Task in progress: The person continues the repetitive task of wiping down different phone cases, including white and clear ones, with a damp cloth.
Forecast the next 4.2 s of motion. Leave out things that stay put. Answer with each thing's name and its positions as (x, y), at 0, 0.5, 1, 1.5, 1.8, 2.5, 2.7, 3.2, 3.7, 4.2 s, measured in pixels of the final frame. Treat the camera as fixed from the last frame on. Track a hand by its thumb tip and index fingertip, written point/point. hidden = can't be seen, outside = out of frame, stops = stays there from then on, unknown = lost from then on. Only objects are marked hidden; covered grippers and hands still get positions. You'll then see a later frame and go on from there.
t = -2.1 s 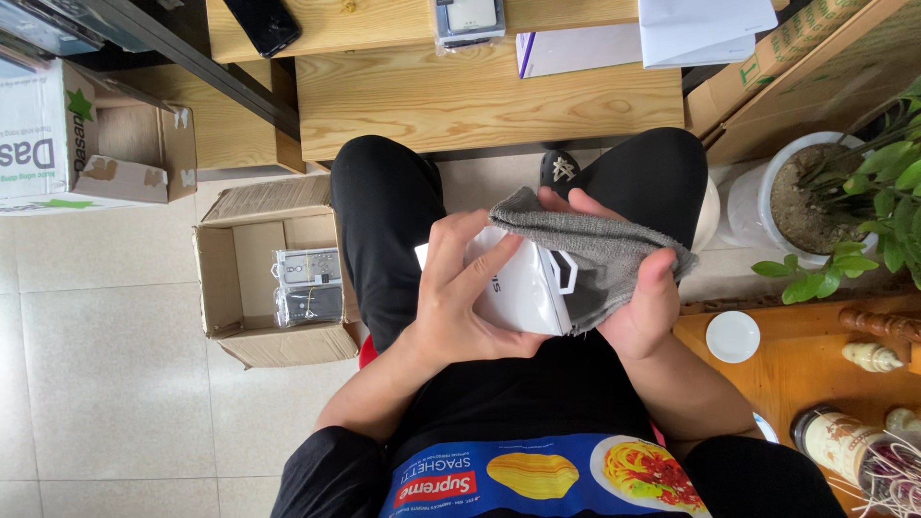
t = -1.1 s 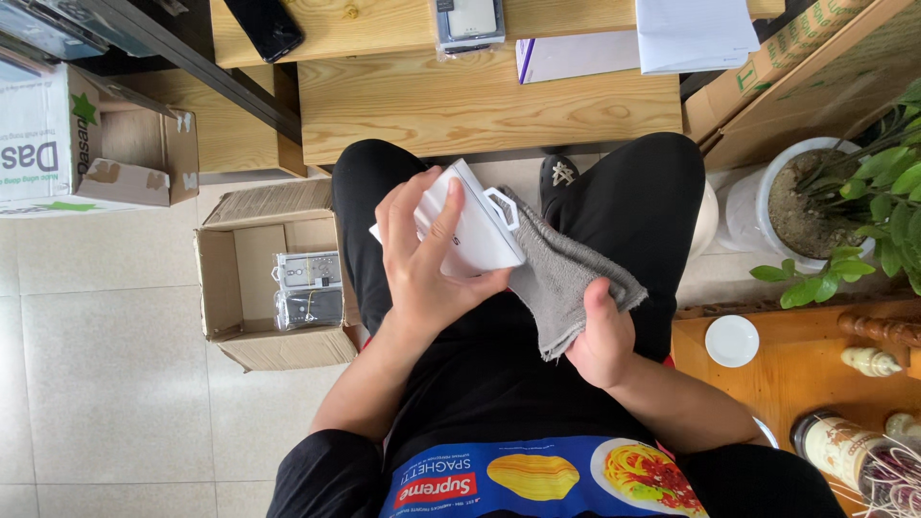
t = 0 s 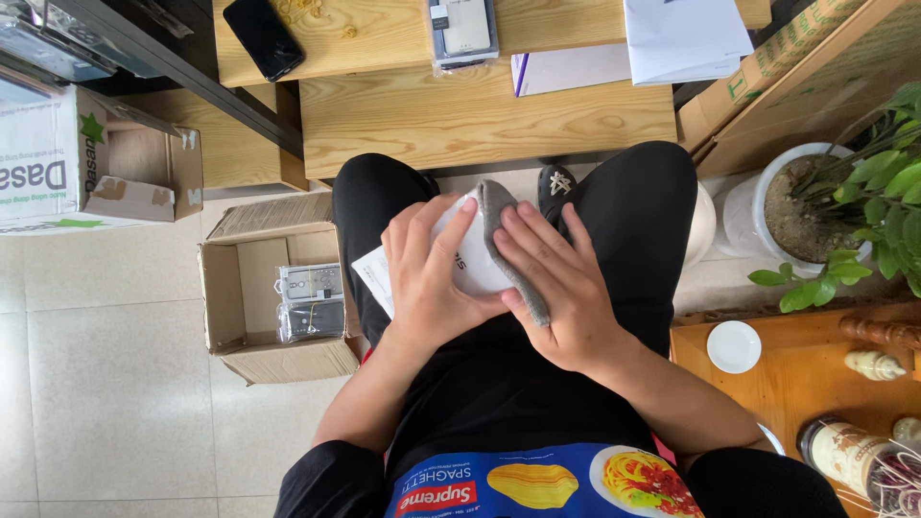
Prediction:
white and clear IRIS phone case package: (446, 259) (457, 240) (488, 271) (478, 258) (480, 294) (495, 308) (483, 274) (430, 233) (496, 274) (462, 227)
gray cleaning cloth: (507, 245) (559, 283) (557, 272) (532, 287) (528, 264) (501, 212) (489, 237) (467, 313) (512, 190) (468, 277)
left hand: (525, 284)/(475, 206) (510, 281)/(455, 193) (526, 311)/(498, 215) (519, 290)/(487, 207) (483, 290)/(507, 218) (455, 240)/(512, 250) (410, 219)/(484, 220) (345, 171)/(414, 149) (462, 208)/(502, 211) (388, 166)/(477, 157)
right hand: (503, 301)/(495, 241) (591, 280)/(562, 246) (582, 272)/(532, 237) (552, 314)/(510, 266) (548, 286)/(520, 246) (492, 305)/(464, 212) (455, 345)/(427, 277) (481, 410)/(436, 363) (483, 279)/(470, 195) (449, 370)/(417, 324)

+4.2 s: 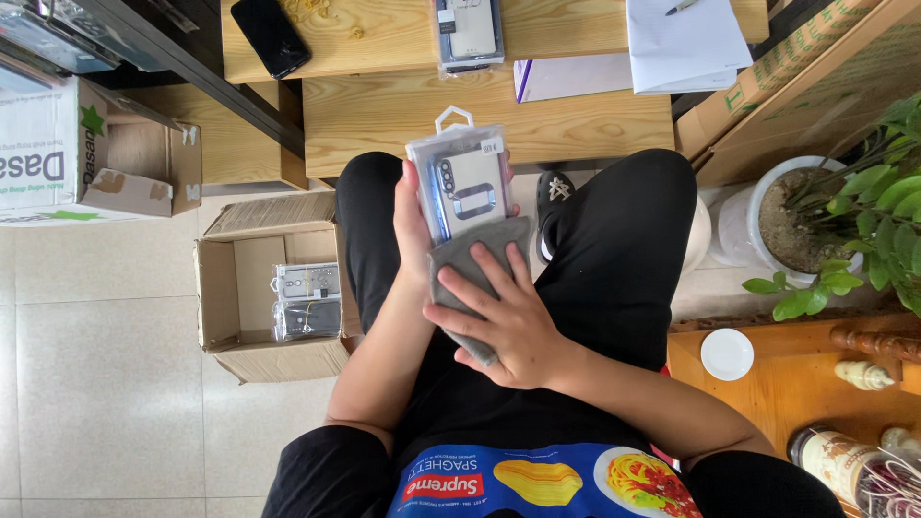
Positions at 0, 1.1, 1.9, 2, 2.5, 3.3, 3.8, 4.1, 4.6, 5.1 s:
white and clear IRIS phone case package: (471, 223) (433, 215) (447, 199) (453, 192) (492, 249) (482, 237) (494, 237) (495, 242) (457, 205) (473, 213)
gray cleaning cloth: (475, 273) (517, 238) (554, 246) (554, 259) (533, 236) (500, 277) (559, 209) (566, 212) (476, 309) (482, 308)
left hand: (400, 161)/(486, 155) (378, 196)/(441, 181) (384, 177)/(428, 161) (394, 175)/(428, 160) (456, 206)/(445, 159) (453, 204)/(455, 170) (450, 205)/(447, 172) (435, 224)/(500, 210) (431, 176)/(435, 145) (456, 194)/(448, 150)
right hand: (454, 365)/(424, 318) (499, 305)/(493, 247) (570, 229)/(559, 212) (580, 313)/(544, 259) (549, 292)/(520, 247) (525, 336)/(488, 290) (579, 215)/(555, 181) (561, 213)/(544, 185) (489, 379)/(458, 325) (506, 362)/(467, 314)

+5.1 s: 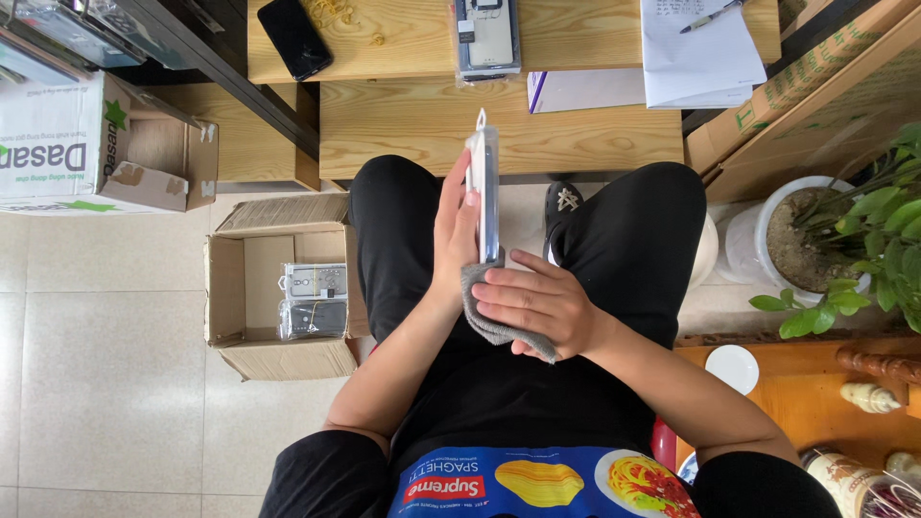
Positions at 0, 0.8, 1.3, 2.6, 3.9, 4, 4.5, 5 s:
white and clear IRIS phone case package: (485, 216) (477, 222) (483, 239) (512, 285) (500, 242) (513, 266) (501, 272) (484, 241)
gray cleaning cloth: (492, 308) (522, 240) (514, 245) (527, 199) (562, 216) (532, 185) (505, 220) (487, 268)
left hand: (470, 196)/(463, 153) (459, 207)/(452, 177) (479, 221)/(449, 176) (475, 250)/(505, 195) (464, 236)/(491, 167) (483, 248)/(511, 175) (468, 216)/(509, 175) (418, 174)/(462, 146)
right hand: (513, 362)/(477, 314) (544, 286)/(506, 232) (521, 290)/(500, 241) (490, 272)/(509, 187) (585, 246)/(551, 173) (534, 245)/(524, 164) (484, 304)/(477, 221) (475, 352)/(448, 287)

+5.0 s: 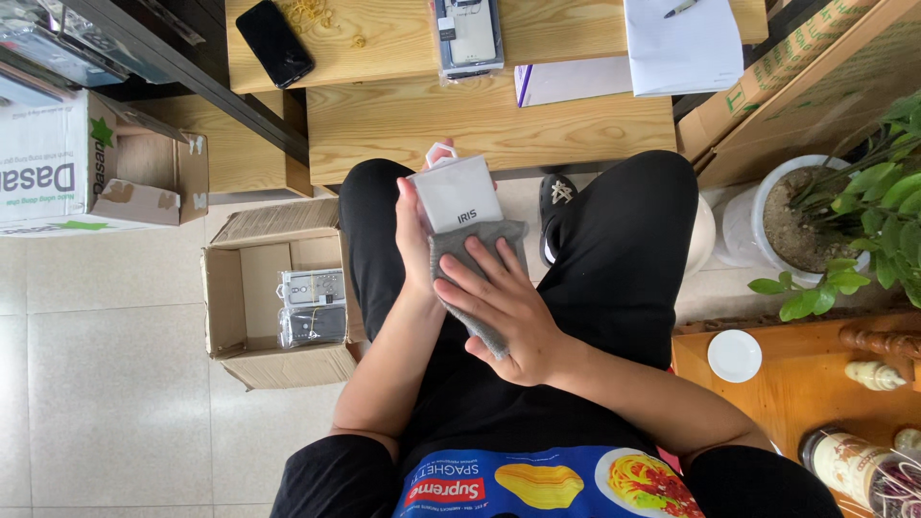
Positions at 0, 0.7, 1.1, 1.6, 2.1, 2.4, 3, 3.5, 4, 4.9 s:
white and clear IRIS phone case package: (472, 242) (511, 270) (490, 252) (423, 214) (468, 235) (444, 236) (443, 231) (490, 270) (479, 256) (503, 303)
gray cleaning cloth: (475, 270) (544, 251) (504, 261) (479, 296) (464, 283) (483, 272) (486, 306) (520, 225) (559, 254) (565, 222)
left hand: (400, 179)/(444, 147) (536, 262)/(485, 181) (469, 218)/(451, 165) (335, 166)/(380, 136) (423, 193)/(485, 183) (385, 186)/(450, 164) (368, 192)/(435, 152) (468, 247)/(486, 192) (434, 211)/(454, 196) (481, 234)/(491, 198)
right hand: (467, 356)/(436, 292) (590, 286)/(516, 213) (526, 322)/(485, 246) (509, 379)/(452, 330) (443, 367)/(419, 304) (477, 342)/(455, 293) (475, 382)/(446, 330) (502, 265)/(496, 203) (584, 284)/(554, 222) (581, 273)/(549, 210)

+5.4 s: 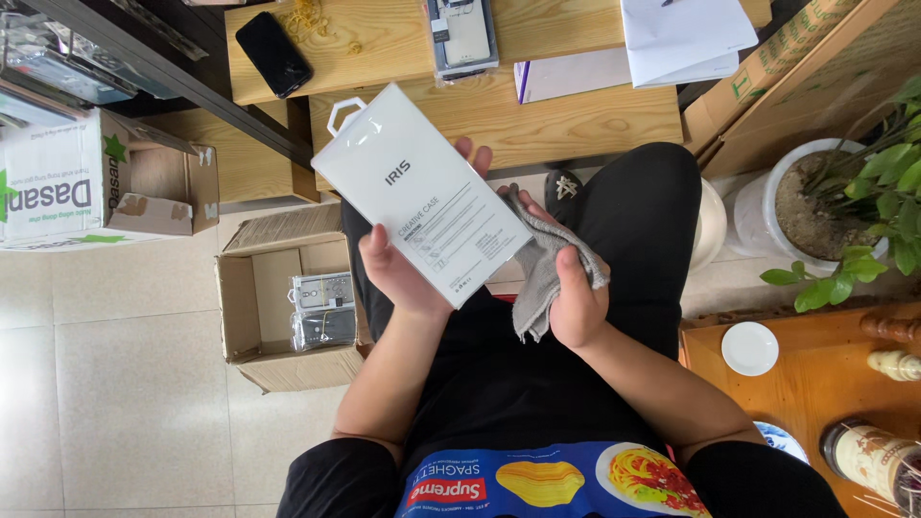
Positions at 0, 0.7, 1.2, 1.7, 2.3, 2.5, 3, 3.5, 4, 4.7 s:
white and clear IRIS phone case package: (422, 197) (433, 214) (424, 204) (420, 213) (443, 270) (452, 285) (400, 184) (509, 214) (530, 291) (478, 223)
gray cleaning cloth: (547, 265) (491, 262) (519, 270) (509, 242) (557, 218) (559, 220) (541, 277) (517, 264) (559, 205) (480, 282)
left hand: (379, 233)/(423, 144) (368, 210)/(430, 183) (356, 194)/(403, 181) (362, 214)/(411, 193) (447, 303)/(412, 196) (437, 317)/(379, 215) (486, 233)/(383, 162) (466, 249)/(521, 219) (534, 327)/(556, 225) (465, 212)/(456, 173)
right hand: (561, 254)/(528, 214) (478, 318)/(469, 268) (535, 315)/(516, 257) (507, 286)/(501, 238) (580, 223)/(491, 219) (583, 229)/(478, 202) (590, 266)/(579, 235) (495, 351)/(480, 283) (579, 260)/(571, 176) (480, 340)/(455, 299)

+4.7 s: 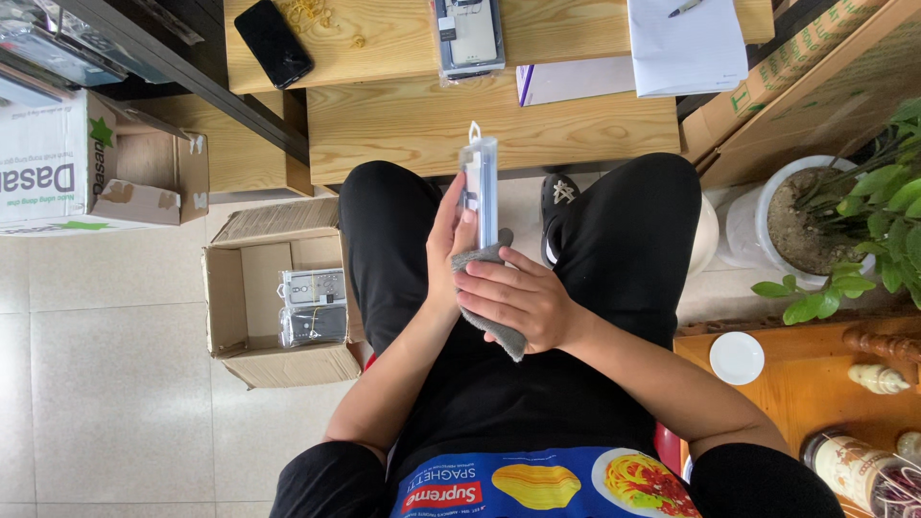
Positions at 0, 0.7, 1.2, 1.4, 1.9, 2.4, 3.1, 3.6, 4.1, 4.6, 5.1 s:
white and clear IRIS phone case package: (481, 227) (480, 227) (474, 174) (481, 97) (488, 98) (474, 99) (487, 66) (496, 51) (483, 93) (484, 104) (482, 117)
gray cleaning cloth: (486, 291) (552, 130) (576, 34) (568, 34) outside stops
left hand: (468, 216)/(460, 176) (468, 218)/(459, 180) (424, 165)/(501, 140) (451, 78)/(511, 56) (478, 38)/(508, 35) (467, 59)/(497, 11) (489, 116)/(503, 29) (498, 113)/(513, 21) (479, 87)/(490, 17) (474, 86)/(477, 17) (460, 59)/(488, 34)
right hand: (481, 347)/(456, 305) (604, 96)/(570, 82) (624, 19)/(595, 30) (600, 34)/(594, 50) (502, 57)/(503, 28) (527, 50)/(508, 40) (531, 8)/(514, 15) (514, 14)/(520, 20) (506, 26)/(500, 28) (494, 42)/(489, 43) (501, 59)/(512, 59)

